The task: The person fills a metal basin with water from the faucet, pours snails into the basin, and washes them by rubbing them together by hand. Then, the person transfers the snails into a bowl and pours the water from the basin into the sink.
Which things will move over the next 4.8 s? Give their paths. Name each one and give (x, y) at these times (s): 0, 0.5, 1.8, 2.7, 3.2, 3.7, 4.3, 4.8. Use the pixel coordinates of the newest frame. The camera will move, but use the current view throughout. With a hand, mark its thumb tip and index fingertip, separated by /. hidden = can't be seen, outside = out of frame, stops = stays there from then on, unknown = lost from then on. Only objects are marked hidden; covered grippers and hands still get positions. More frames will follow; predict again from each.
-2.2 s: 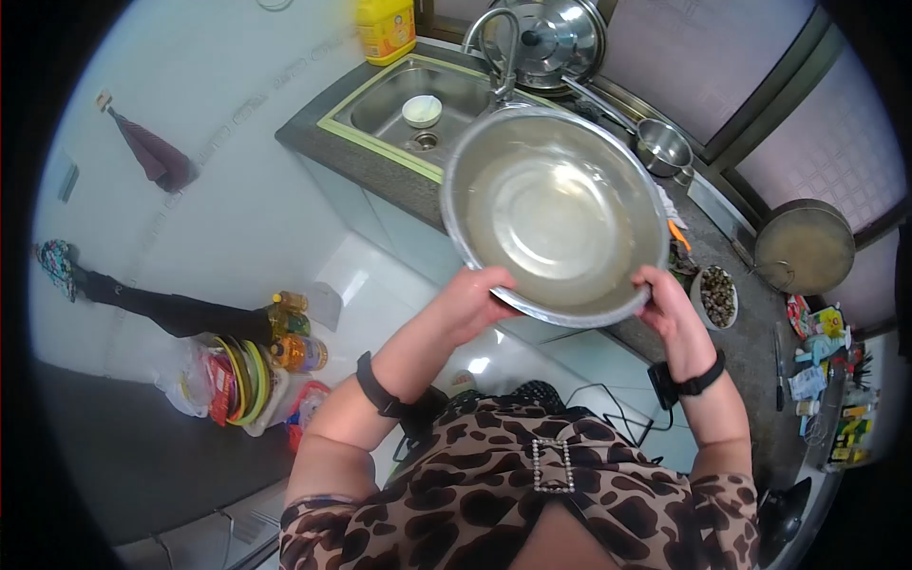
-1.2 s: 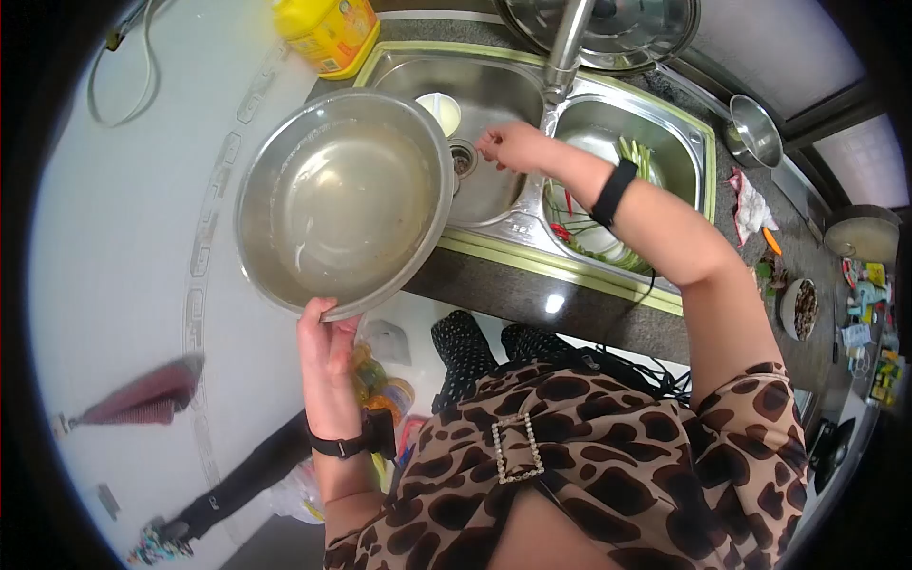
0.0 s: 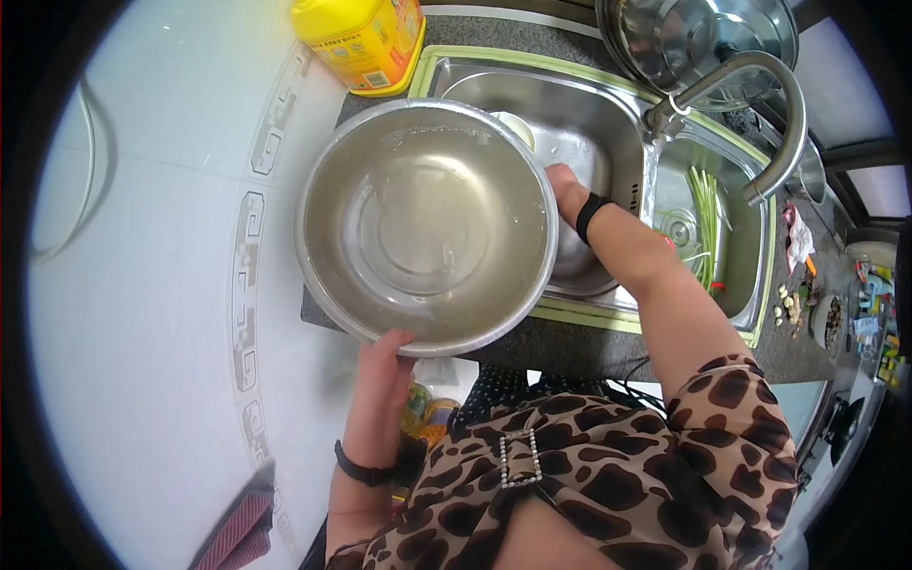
large metal basin: (426, 227) (442, 183) (522, 170) (656, 291) (651, 287) (660, 295) stops
gooseneck faucet: (741, 85) (741, 85) (741, 85) (729, 118) (731, 102) stops
left hand: (402, 332)/(402, 310) (412, 285)/(401, 247) (458, 264)/(453, 236) (608, 371)/(604, 347) (600, 301)/(565, 255) (605, 284)/(607, 229) (599, 293)/(607, 240) (599, 295)/(602, 242)
right hand: (527, 192)/(531, 188) (592, 195)/(593, 190) (618, 226)/(610, 216) (702, 184)/(688, 159) (732, 259)/(733, 228) (734, 271)/(735, 233) stops

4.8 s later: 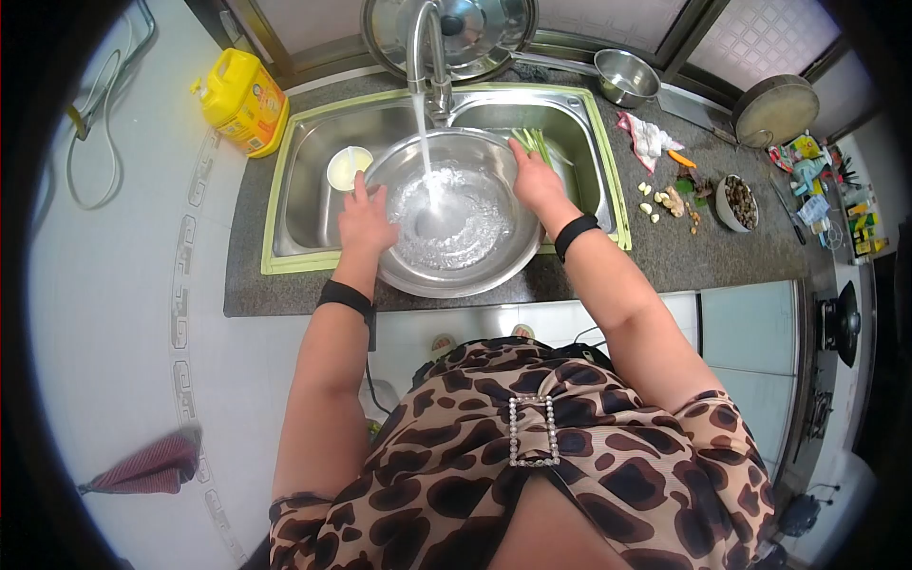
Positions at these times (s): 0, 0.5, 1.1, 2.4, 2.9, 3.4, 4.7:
white ribbed bowl: (734, 204) (734, 204) (734, 204) (735, 205) (742, 207) (684, 169) (491, 132)
pile of snails: (740, 201) (740, 201) (740, 201) (737, 202) (743, 205) (686, 168) (461, 233)
left hand: (393, 229)/(380, 189) (390, 228)/(381, 193) (379, 227)/(384, 196) (385, 235)/(388, 193) (390, 232)/(392, 190) (381, 209)/(367, 171) (380, 210)/(355, 180)
right hand: (527, 174)/(515, 142) (526, 177)/(515, 142) (528, 175)/(519, 141) (724, 199)/(718, 198) (730, 217)/(725, 208) (693, 209)/(667, 192) (545, 147)/(533, 101)

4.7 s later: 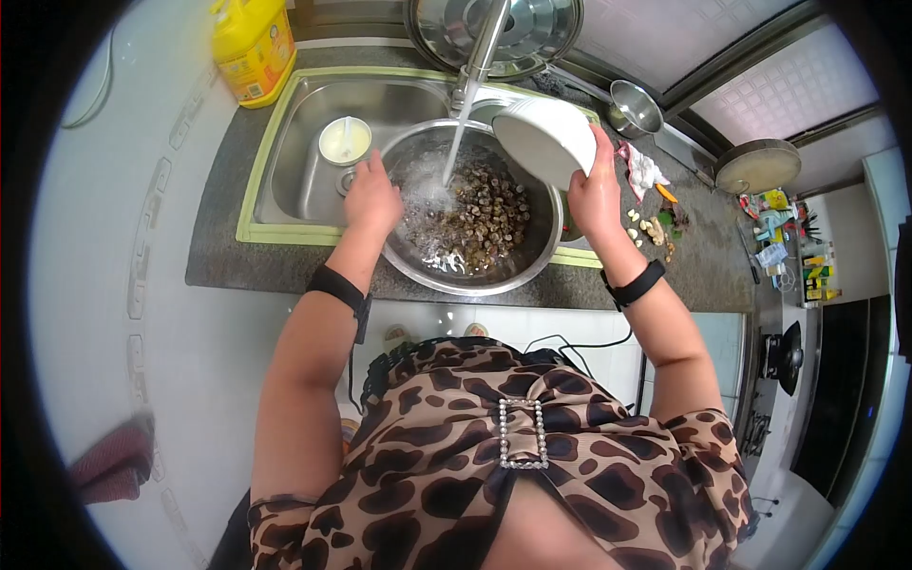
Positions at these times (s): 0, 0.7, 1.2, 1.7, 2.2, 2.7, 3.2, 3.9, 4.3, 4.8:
large metal basin: (467, 208) (466, 212) (465, 214) (459, 213) (460, 230) (446, 213) (441, 203) (423, 205) (429, 207) (434, 209)
white ribbed bowl: (544, 141) (475, 181) (471, 173) (501, 173) (531, 174) (619, 187) (708, 256) stops
single snail: hidden hidden hidden hidden hidden hidden hidden hidden (677, 223) (692, 194)
left hand: (394, 190)/(373, 153) (394, 187)/(372, 153) (402, 187)/(395, 146) (424, 228)/(430, 203) (429, 234)/(432, 213) (429, 232)/(434, 208) (425, 228)/(433, 205) (405, 229)/(417, 203) (417, 229)/(425, 205) (417, 227)/(424, 203)
right hand: (586, 167)/(595, 125) (506, 187)/(492, 197) (501, 188)/(486, 195) (536, 191)/(543, 157) (557, 193)/(567, 154) (624, 199)/(643, 172) (702, 268)/(699, 263) (693, 237)/(682, 236) (676, 224)/(681, 224) (690, 202)/(700, 196)

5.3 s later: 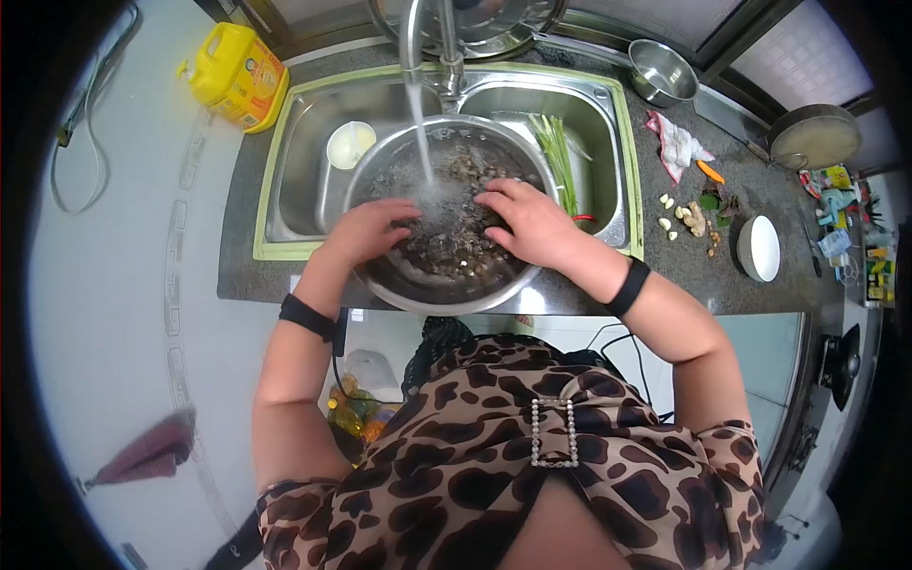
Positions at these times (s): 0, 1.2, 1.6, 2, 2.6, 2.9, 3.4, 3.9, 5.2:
large metal basin: (452, 214) (447, 215) (448, 216) (449, 217) (473, 238) (615, 267) (785, 321) (802, 306) (790, 266)
pile of snails: (459, 217) (448, 212) (445, 205) (443, 210) (470, 236) (587, 258) (781, 319) (800, 305) (781, 263)
gooseneck faucet: (429, 36) (457, 50) (736, 88) stops
left hand: (402, 231)/(413, 211) (448, 91)/(459, 87) (381, 185)/(391, 168) (366, 217)/(379, 213) (376, 262)/(372, 267) (491, 283)/(483, 290) (759, 312)/(753, 313) (793, 299)/(789, 290) (799, 252)/(786, 230)
right hand: (492, 235)/(480, 197) (465, 268)/(454, 203) (424, 239)/(460, 182) (423, 244)/(419, 216) (565, 231)/(573, 224) (692, 259)/(692, 252) (818, 344)/(816, 341) (825, 331)/(825, 332) (797, 244)/(795, 234)

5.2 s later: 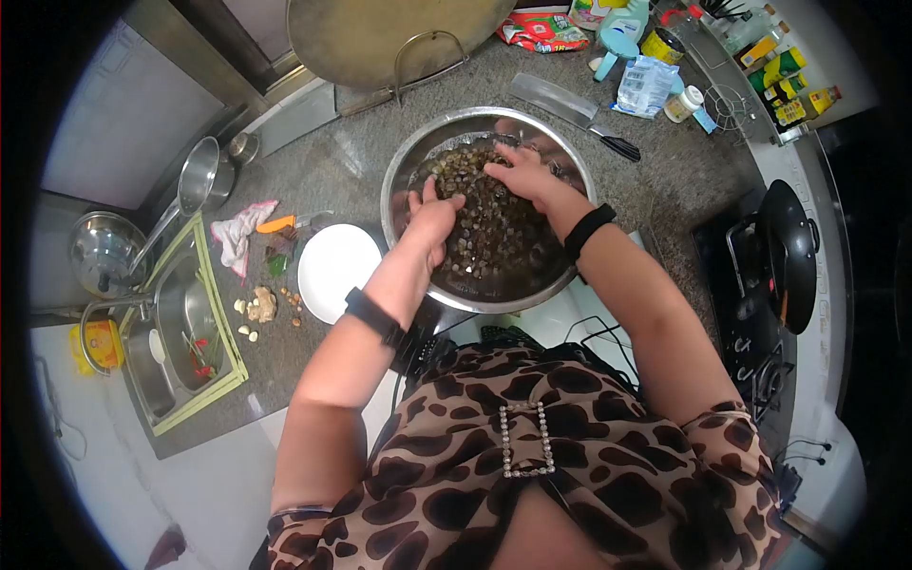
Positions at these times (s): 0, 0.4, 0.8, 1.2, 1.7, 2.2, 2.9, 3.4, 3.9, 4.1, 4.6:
pile of snails: (484, 214) (470, 205) (473, 206) (480, 219) (479, 233) (494, 221) (484, 220) (491, 211) (471, 223) (466, 219) (489, 218)
left hand: (459, 195)/(427, 178) (454, 188)/(463, 183) (459, 194)/(482, 187) (450, 182)/(455, 170) (453, 186)/(467, 184) (456, 198)/(477, 190) (465, 222)/(474, 217) (463, 235)/(462, 225) (436, 202)/(440, 197) (440, 199)/(465, 199) (455, 206)/(474, 204)
right hand: (485, 168)/(498, 147) (463, 180)/(467, 175) (455, 187)/(460, 183) (456, 169)/(462, 149) (463, 179)/(465, 178) (458, 198)/(454, 195) (489, 209)/(491, 209) (465, 205)/(462, 200) (474, 174)/(488, 162) (453, 188)/(459, 187) (459, 211)/(459, 207)

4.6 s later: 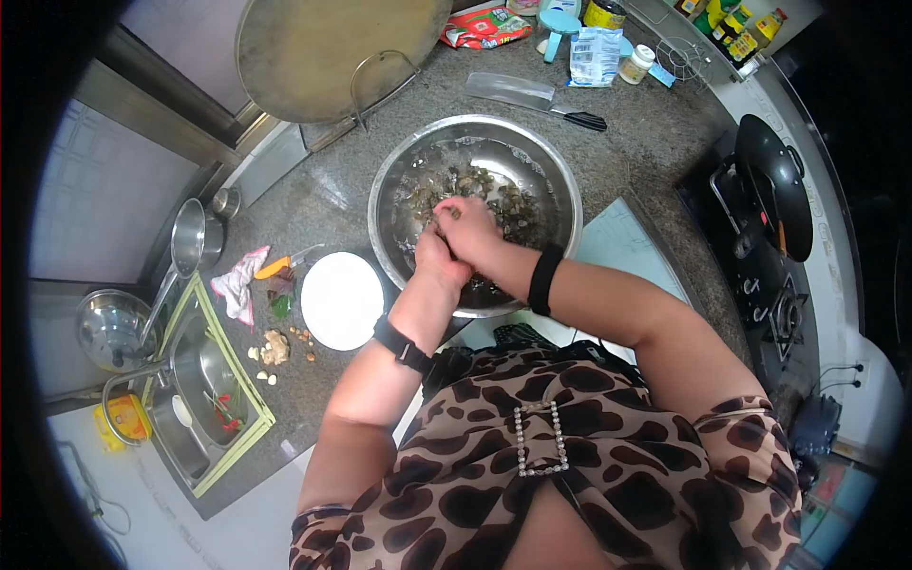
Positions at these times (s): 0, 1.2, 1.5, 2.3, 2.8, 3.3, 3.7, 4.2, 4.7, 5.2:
pile of snails: (470, 217) (458, 215) (446, 224) (467, 224) (463, 223) (461, 211) (466, 224) (486, 243) (487, 248) (480, 247)
left hand: (434, 211)/(451, 205) (421, 231)/(451, 228) (415, 221)/(441, 213) (432, 190)/(447, 195) (438, 195)/(455, 197) (436, 205)/(461, 195) (425, 191)/(425, 183) (457, 210)/(452, 194) (469, 235)/(458, 219) (445, 212)/(466, 206)
right hand: (440, 217)/(440, 213) (442, 160)/(446, 154) (423, 196)/(426, 198) (463, 187)/(468, 168) (471, 193)/(487, 186) (444, 193)/(448, 194) (437, 175)/(440, 160) (465, 210)/(458, 193) (478, 223)/(473, 202) (450, 212)/(452, 209)

